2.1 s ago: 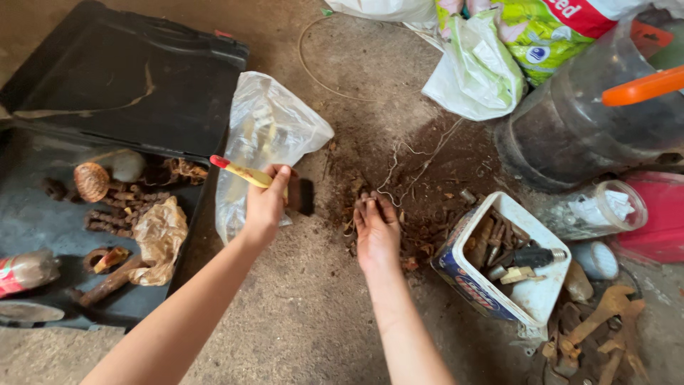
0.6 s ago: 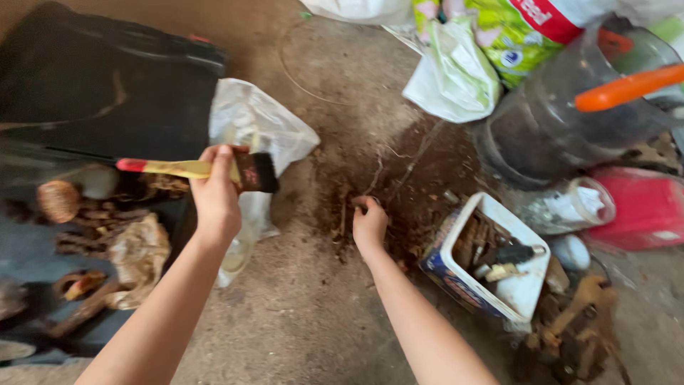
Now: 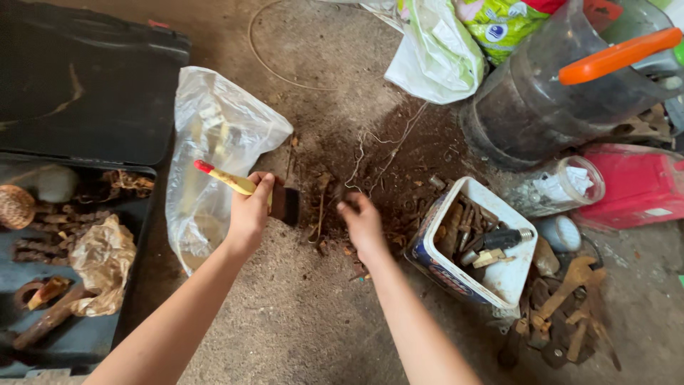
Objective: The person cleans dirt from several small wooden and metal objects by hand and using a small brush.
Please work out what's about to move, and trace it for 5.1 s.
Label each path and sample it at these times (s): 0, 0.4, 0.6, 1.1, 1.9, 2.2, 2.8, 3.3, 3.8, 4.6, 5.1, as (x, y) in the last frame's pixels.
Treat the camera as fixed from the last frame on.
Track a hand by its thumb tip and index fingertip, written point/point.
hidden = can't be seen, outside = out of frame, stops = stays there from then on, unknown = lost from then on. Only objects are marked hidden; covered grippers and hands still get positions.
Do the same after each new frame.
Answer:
paintbrush with yellow, red-tipped handle: (250, 189) (271, 197) (303, 202) (301, 199) (306, 202) (292, 188) (286, 183) (281, 190) (314, 212) (314, 202) (307, 205)
small rusty metal fittings: (342, 198) (346, 190) (337, 192) (342, 203) (350, 218) (343, 227) (348, 225) (345, 227) hidden hidden hidden
left hand: (269, 176)/(278, 185) (293, 191)/(301, 193) (326, 203)/(331, 202) (321, 196)/(322, 206) (342, 207)/(338, 186) (313, 189)/(320, 168) (314, 188)/(310, 171) (313, 190)/(308, 170) (344, 221)/(345, 202) (340, 210)/(345, 192) (334, 213)/(339, 196)
right hand: (341, 208)/(342, 202) (352, 191)/(349, 181) (342, 193)/(342, 185) (344, 196)/(343, 188) (356, 200)/(349, 190) (347, 209)/(340, 201) (350, 211)/(344, 199) (358, 212)/(352, 202) (363, 213)/(355, 205) (355, 216)/(352, 205) (353, 215)/(350, 203)

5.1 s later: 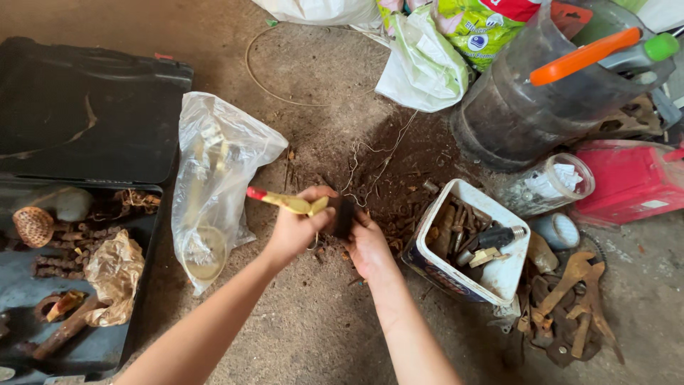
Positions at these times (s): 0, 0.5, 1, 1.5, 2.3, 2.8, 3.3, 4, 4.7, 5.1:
paintbrush with yellow, red-tipped handle: (303, 207) (303, 205) (298, 202) (288, 198) (411, 223) (385, 205) (280, 96) (283, 105) (258, 174) (232, 195)
white and blue plastic tub of metal parts: (468, 244) (468, 244) (468, 244) (468, 244) (469, 239) (450, 215) (332, 83) (327, 94) stops
small rusty metal fittings: hidden (347, 231) (391, 213) (439, 192) hidden hidden hidden hidden hidden hidden
left hand: (330, 214)/(334, 198) (330, 212)/(335, 195) (326, 209)/(330, 195) (315, 198)/(314, 188) (427, 228)/(411, 224) (399, 210)/(388, 210) (291, 94)/(282, 101) (292, 107)/(281, 112) (271, 164)/(261, 156) (249, 186)/(247, 181)
right hand: (351, 217)/(347, 206) (351, 214)/(344, 205) (350, 213)/(344, 203) (436, 200)/(439, 191) (492, 267)/(499, 253) (479, 257)/(486, 221) (371, 113)/(369, 83) (372, 113)/(376, 88) (337, 215)/(327, 206) (375, 204)/(366, 194)

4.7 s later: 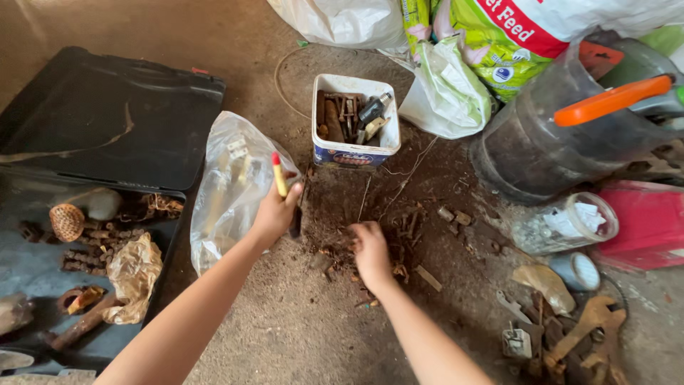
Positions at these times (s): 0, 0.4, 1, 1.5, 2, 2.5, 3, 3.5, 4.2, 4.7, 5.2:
paintbrush with yellow, red-tipped handle: (285, 195) (261, 213) (256, 219) (256, 219) (254, 221) (263, 222) (256, 221) (257, 219) (55, 244) (45, 220) (289, 187)
handful of wood scraps and dirt: hidden hidden hidden hidden (366, 246) (365, 242) (323, 260) (348, 230) (128, 225) (109, 239) (87, 255)
left hand: (298, 186)/(290, 177) (277, 206)/(274, 201) (273, 210)/(266, 205) (273, 212)/(266, 206) (271, 211)/(266, 205) (281, 214)/(275, 208) (272, 212)/(269, 208) (265, 205)/(274, 211) (53, 225)/(89, 240) (41, 198)/(71, 218) (297, 170)/(301, 193)
right hand: (357, 239)/(348, 229) (395, 231)/(387, 221) (380, 227)/(379, 219) (344, 241)/(343, 232) (419, 261)/(424, 254) (339, 243)/(366, 223) (312, 277)/(311, 267) (359, 210)/(350, 216) (132, 192)/(131, 194) (156, 193)/(157, 181) (352, 194)/(352, 186)

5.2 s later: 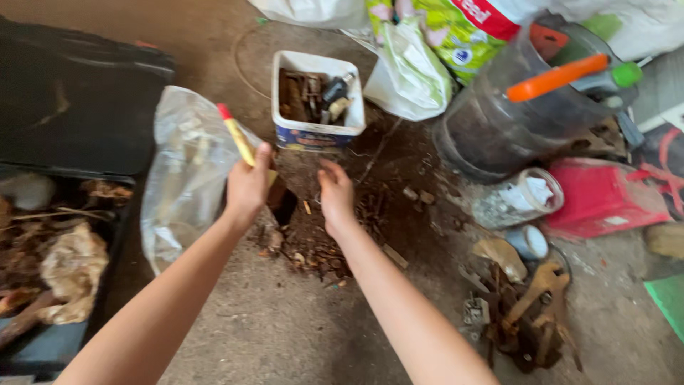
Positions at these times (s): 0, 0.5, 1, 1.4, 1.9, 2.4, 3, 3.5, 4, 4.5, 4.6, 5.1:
paintbrush with yellow, red-tipped handle: (256, 164) (285, 189) (266, 197) (264, 188) (285, 191) (296, 203) (304, 228) (302, 227) (308, 236) (296, 217) (296, 216) (272, 203)
bunch of rusty bolts: hidden (378, 215) (374, 223) (362, 207) (345, 207) (349, 207) (338, 224) (337, 238) (336, 240) (327, 238) (325, 239) (313, 237)
left hand: (265, 145)/(270, 170) (298, 178)/(293, 195) (278, 184)/(274, 198) (276, 174)/(283, 182) (312, 193)/(308, 180) (322, 202)/(322, 193) (323, 228)/(330, 218) (323, 224)/(325, 215) (323, 234)/(326, 225) (317, 216)/(319, 205) (319, 218)/(320, 204) (297, 201)/(298, 191)
right hand: (321, 172)/(321, 164) (364, 233)/(373, 221) (373, 231)/(378, 221) (368, 206)/(361, 199) (341, 207)/(342, 197) (346, 203)/(347, 196) (353, 208)/(339, 215) (356, 215)/(340, 221) (350, 214)/(333, 217) (334, 217)/(326, 218) (334, 217)/(328, 217) (326, 223)/(315, 216)

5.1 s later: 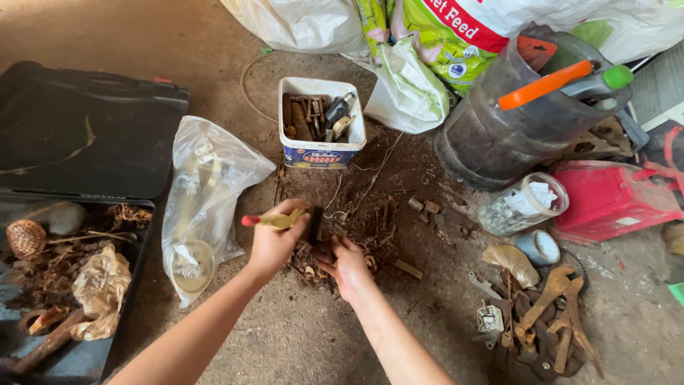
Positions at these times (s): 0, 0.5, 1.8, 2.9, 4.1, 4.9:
paintbrush with yellow, red-tipped handle: (283, 221) (282, 209) (256, 198) (262, 210) (289, 225) (300, 224)
bunch of rusty bolts: (324, 253) (321, 254) (355, 171) hidden hidden hidden
dirt-covered small metal pieces: hidden hidden hidden (367, 227) (335, 236) (341, 232)
left hand: (306, 219)/(307, 209) (302, 205)/(306, 199) (279, 191)/(278, 186) (286, 204)/(285, 198) (312, 222)/(314, 211) (318, 224)/(320, 214)
right hand: (336, 239)/(325, 233) (335, 241)/(324, 235) (355, 172)/(359, 171) (367, 235)/(361, 219) (338, 219)/(336, 215) (347, 216)/(345, 210)

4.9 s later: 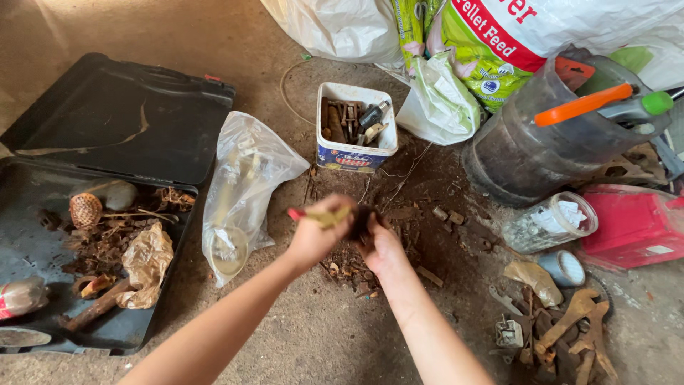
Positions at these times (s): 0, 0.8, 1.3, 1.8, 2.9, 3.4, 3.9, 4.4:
paintbrush with yellow, red-tipped handle: (330, 218) (326, 212) (325, 212) (325, 205) (307, 212) (315, 216) (317, 218) (302, 212)
short rusty metal sockets: (448, 215) (448, 215) (448, 215) (448, 215) hidden (441, 215) (436, 227) (396, 217)
left hand: (348, 220)/(350, 210) (345, 212)/(347, 202) (347, 211)/(351, 203) (341, 206)/(346, 200) (322, 215)/(326, 206) (332, 221)/(334, 212) (333, 222)/(335, 212) (324, 214)/(326, 207)
right hand: (372, 216)/(370, 210) (366, 220)/(363, 216) (366, 225)/(368, 214) (358, 230)/(358, 216) (410, 150)/(413, 142) (431, 220)/(440, 209) (419, 227)/(428, 227) (394, 226)/(390, 216)

